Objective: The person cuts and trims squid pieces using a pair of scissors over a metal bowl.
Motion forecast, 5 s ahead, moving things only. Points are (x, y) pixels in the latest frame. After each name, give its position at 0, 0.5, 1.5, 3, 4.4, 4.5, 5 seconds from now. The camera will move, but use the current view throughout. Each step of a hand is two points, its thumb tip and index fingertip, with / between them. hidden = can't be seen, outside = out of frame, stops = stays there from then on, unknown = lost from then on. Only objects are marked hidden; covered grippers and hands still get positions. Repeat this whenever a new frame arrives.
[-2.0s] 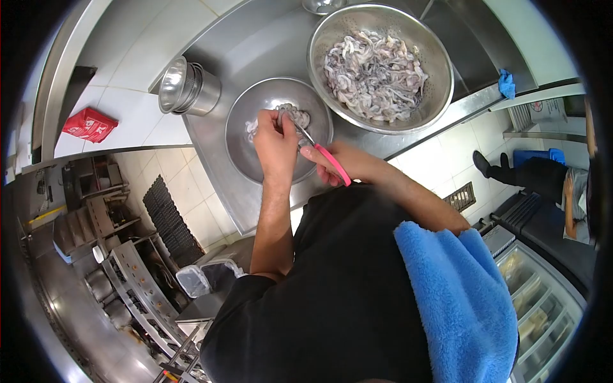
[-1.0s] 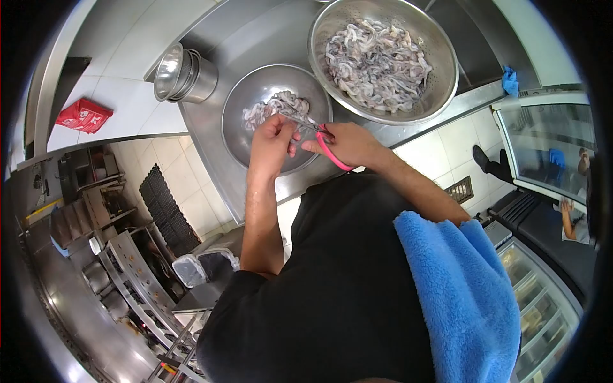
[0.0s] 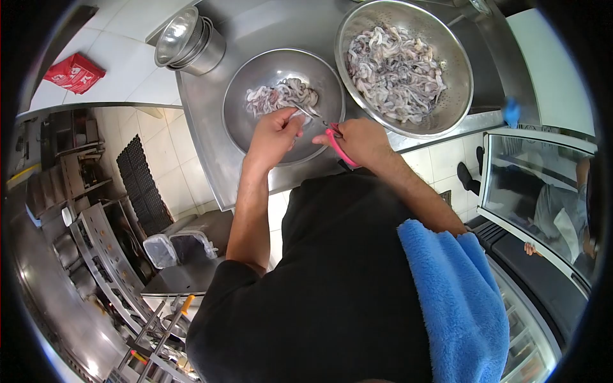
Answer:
pink-handled scissors: (329, 129) (324, 129) (317, 134) (335, 139) (334, 134) (333, 136) (368, 129)
raw squid piece: (302, 115) (304, 123) (293, 118) (297, 113) (312, 111) (311, 113) (282, 105)
left hand: (303, 117)/(306, 121) (301, 126)/(305, 121) (291, 102)/(296, 105) (300, 95)/(299, 106) (310, 116)/(314, 119) (309, 117)/(311, 121) (283, 111)/(282, 102)
right hand: (315, 142)/(347, 144) (310, 144)/(344, 142) (305, 135)/(317, 150) (328, 130)/(323, 171) (334, 124)/(333, 166) (332, 124)/(333, 166) (363, 119)/(364, 161)

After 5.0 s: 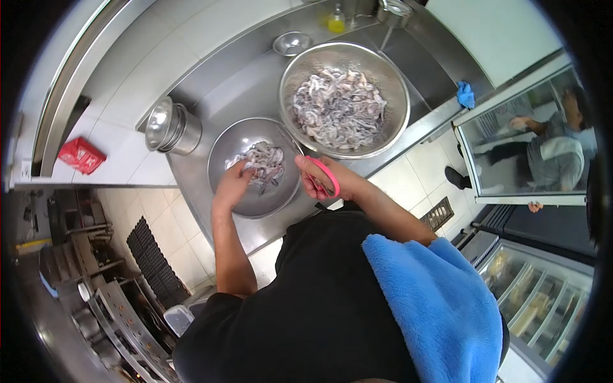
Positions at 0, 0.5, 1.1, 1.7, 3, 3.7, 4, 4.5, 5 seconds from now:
pink-handled scissors: (306, 163) (398, 135) (398, 136) (388, 153) (367, 115) (289, 161) (281, 160) (272, 161) (280, 153)
raw squid piece: hidden hidden hidden hidden (353, 84) (243, 153) (229, 158) (241, 153) (249, 151)
left hand: (252, 171)/(250, 164) (305, 121)/(304, 113) (379, 108)/(379, 103) (361, 104)/(362, 100) (346, 80)/(354, 75) (250, 152)/(239, 149) (236, 157)/(232, 149) (224, 147)/(246, 140) (252, 143)/(257, 149)
right hand: (299, 156)/(314, 189) (388, 129)/(384, 155) (392, 132)/(385, 160) (381, 141)/(376, 163) (377, 107)/(345, 144) (276, 167)/(289, 189) (268, 166)/(282, 188) (258, 168)/(269, 194) (272, 138)/(273, 186)

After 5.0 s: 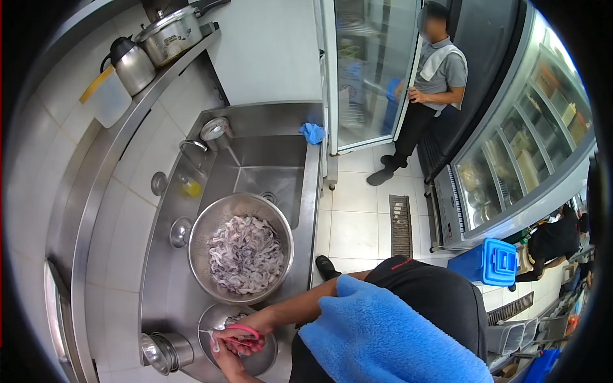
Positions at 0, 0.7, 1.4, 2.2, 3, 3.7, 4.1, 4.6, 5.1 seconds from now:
pink-handled scissors: (228, 332) (234, 334) (234, 332) (219, 344) (210, 310) (207, 309) (222, 310) (245, 331) (239, 323)
raw squid piece: (215, 343) (227, 351) (226, 342) (221, 351) (216, 333) (214, 335) (226, 331) (207, 323) (222, 314)
left hand: (214, 334)/(221, 334) (228, 346)/(233, 346) (231, 347)/(220, 342) (232, 349)/(217, 341) (220, 340)/(213, 335) (221, 337)/(215, 332) (222, 335)/(218, 330) (201, 323)/(199, 318) (214, 317)/(212, 309)
right hand: (215, 330)/(245, 351) (225, 331)/(250, 346) (241, 344)/(245, 334) (234, 346)/(232, 340) (219, 326)/(220, 324) (214, 327)/(216, 326) (227, 326)/(232, 324) (236, 327)/(257, 344) (232, 317)/(247, 338)

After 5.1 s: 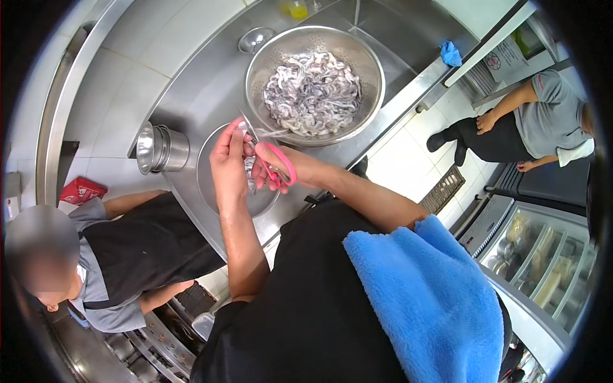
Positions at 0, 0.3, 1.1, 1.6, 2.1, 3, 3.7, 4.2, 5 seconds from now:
pink-handled scissors: (262, 153) (262, 158) (269, 165) (268, 176) (263, 179) (267, 183) (254, 178) (256, 183) (258, 184)
raw squid piece: (249, 132) (244, 139) (242, 150) (242, 168) (241, 170) hidden (247, 171) (247, 175) (239, 174)
left hand: (239, 131)/(242, 121) (238, 143)/(236, 127) (244, 154)/(253, 152) (247, 175)/(253, 174) (247, 177)/(252, 183) (249, 183)/(252, 185) (249, 179)/(252, 176) (248, 182)/(249, 181) (242, 178)/(249, 180)
right hand: (262, 141)/(257, 176) (256, 163)/(265, 182) (269, 151)/(260, 190) (269, 172)/(278, 211) (257, 177)/(265, 206) (255, 180)/(266, 202) (250, 177)/(273, 201) (253, 174)/(272, 204) (254, 185)/(275, 210)

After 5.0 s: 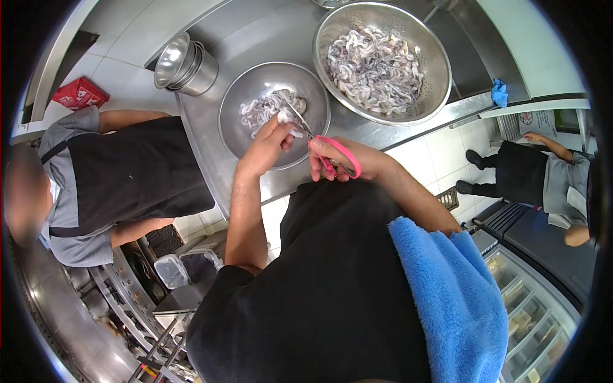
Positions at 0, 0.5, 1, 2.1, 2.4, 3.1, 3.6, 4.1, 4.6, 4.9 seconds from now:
pink-handled scissors: (314, 137) (315, 131) (377, 118) (450, 199) (446, 235) (464, 193) (465, 175) (441, 188) (439, 203) (447, 202)
raw squid piece: (286, 119) (292, 124) (268, 103) hidden hidden hidden hidden hidden hidden hidden
thin pale squid strip: hidden hidden hidden hidden (385, 81) (399, 57) (406, 35) (378, 51) hidden hidden
left hand: (290, 124)/(295, 129) (293, 131)/(294, 129) (265, 110)/(266, 100) (382, 88)/(380, 82) (388, 85)/(379, 80) (405, 56)/(400, 54) (405, 35)/(402, 30) (374, 62)/(380, 54) (394, 88)/(390, 83) (401, 66)/(396, 64)
right hand: (312, 137)/(321, 171) (313, 129)/(324, 163) (378, 114)/(375, 153) (449, 193)/(443, 205) (449, 223)/(440, 235) (463, 187)/(455, 199) (464, 170)/(454, 183) (439, 183)/(427, 196) (437, 199)/(424, 211) (445, 196)/(432, 208)

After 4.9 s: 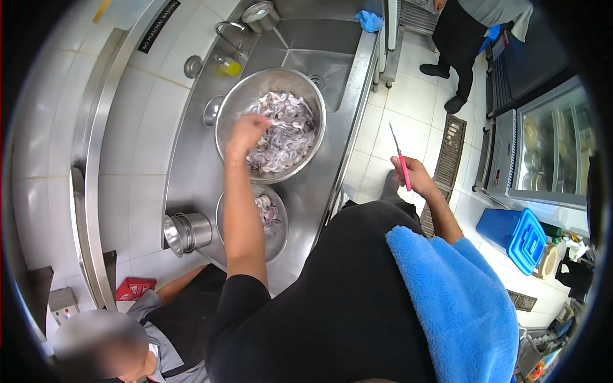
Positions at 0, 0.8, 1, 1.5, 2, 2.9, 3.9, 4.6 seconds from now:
pink-handled scissors: (401, 158) (397, 155) (398, 154) (385, 157) (287, 168) (235, 174) (245, 228) (248, 218)
squid piece with tentacles: hidden hidden hidden (239, 129) (212, 107) (201, 165) (243, 225) (247, 231)
left hand: (267, 124)/(266, 125) (256, 143)/(252, 136) (257, 145)/(254, 140) (236, 125)/(240, 124) (199, 104)/(202, 106) (205, 169)/(186, 156) (249, 227)/(253, 227) (253, 237)/(252, 235)
right hand: (391, 157)/(398, 174) (389, 156)/(397, 171) (390, 158)/(398, 172) (377, 160)/(384, 176) (282, 163)/(293, 190) (226, 175)/(234, 193) (238, 223)/(260, 247) (241, 212)/(260, 232)

